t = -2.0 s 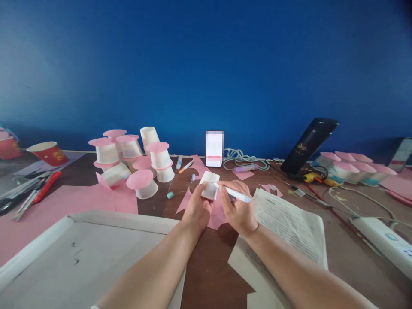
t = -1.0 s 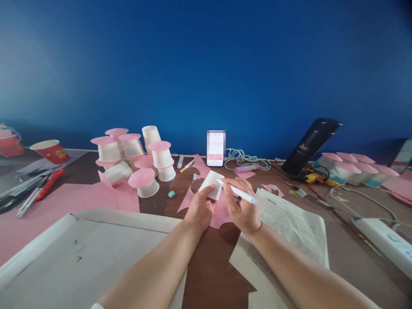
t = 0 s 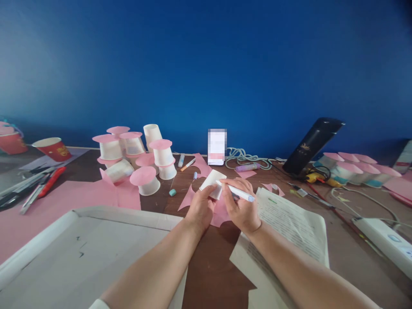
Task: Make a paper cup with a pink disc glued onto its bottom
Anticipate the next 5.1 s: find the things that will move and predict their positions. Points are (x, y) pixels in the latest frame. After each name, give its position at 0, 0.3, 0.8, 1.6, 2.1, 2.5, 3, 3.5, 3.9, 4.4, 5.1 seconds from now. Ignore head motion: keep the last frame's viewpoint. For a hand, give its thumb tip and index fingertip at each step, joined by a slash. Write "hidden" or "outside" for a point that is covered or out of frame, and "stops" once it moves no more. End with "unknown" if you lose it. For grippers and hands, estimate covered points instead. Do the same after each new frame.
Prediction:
right hand: (225, 186)/(221, 182) (226, 187)/(221, 182) (225, 187)/(222, 182) (232, 182)/(227, 177) (230, 182)/(226, 178) (229, 183)/(224, 179) stops

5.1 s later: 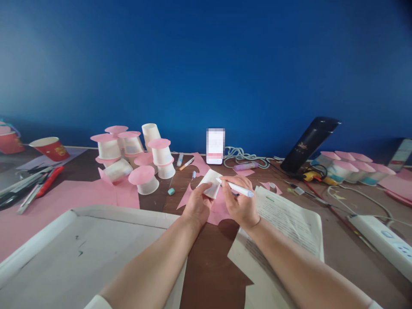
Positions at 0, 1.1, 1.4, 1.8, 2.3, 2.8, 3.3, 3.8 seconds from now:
white paper cup: (210, 183) (211, 183) (211, 183) (211, 183) (211, 183) (211, 183) (216, 183) (221, 185)
white marker with lavender end: (236, 188) (241, 186) (240, 186) (238, 187) (237, 189) (237, 189) (243, 177) (244, 179)
left hand: (212, 182)/(211, 178) (214, 183)/(214, 178) (214, 183)/(214, 177) (214, 183)/(215, 177) (215, 183)/(215, 178) (214, 183)/(215, 178) (215, 183)/(215, 179) (222, 185)/(223, 181)
right hand: (224, 183)/(221, 180) (229, 181)/(225, 176) (228, 181)/(224, 177) (227, 182)/(222, 179) (225, 184)/(220, 181) (225, 184)/(220, 181) (238, 172)/(235, 165) (236, 172)/(227, 170)

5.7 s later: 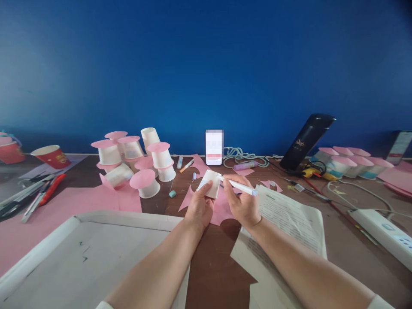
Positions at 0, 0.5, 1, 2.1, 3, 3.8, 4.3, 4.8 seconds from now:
white paper cup: (210, 184) (211, 183) (210, 184) (210, 183) (210, 184) (211, 183) (216, 185) (218, 183)
left hand: (211, 181)/(210, 177) (212, 181)/(210, 177) (212, 182)/(211, 177) (211, 182)/(211, 178) (211, 182)/(210, 179) (211, 181)/(210, 179) (213, 181)/(214, 179) (226, 187)/(226, 180)

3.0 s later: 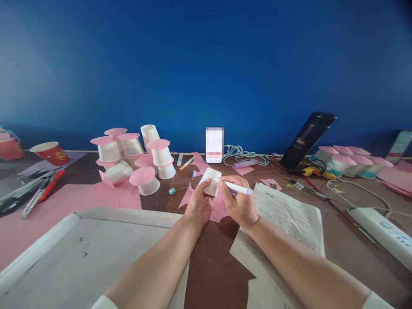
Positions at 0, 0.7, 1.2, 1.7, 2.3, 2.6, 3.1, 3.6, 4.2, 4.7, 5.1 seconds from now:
left hand: (211, 180)/(210, 177) (211, 179)/(210, 177) (213, 179)/(214, 177) (226, 184)/(226, 177) (217, 180)/(215, 175) (217, 181)/(216, 176) (219, 182)/(217, 177) (218, 182)/(217, 178) (216, 180)/(213, 175) stops

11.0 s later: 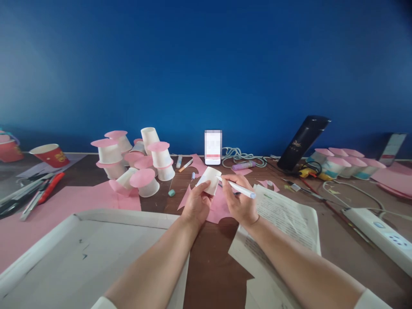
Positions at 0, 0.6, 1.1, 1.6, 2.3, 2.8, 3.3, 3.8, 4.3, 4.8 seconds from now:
right hand: (225, 181)/(223, 179) (227, 180)/(224, 177) (226, 180)/(224, 177) (224, 182)/(222, 180) (226, 181)/(224, 177) (226, 180)/(223, 178) (225, 181)/(222, 180) (224, 181)/(222, 180) (224, 182)/(221, 180) (229, 178)/(225, 170)

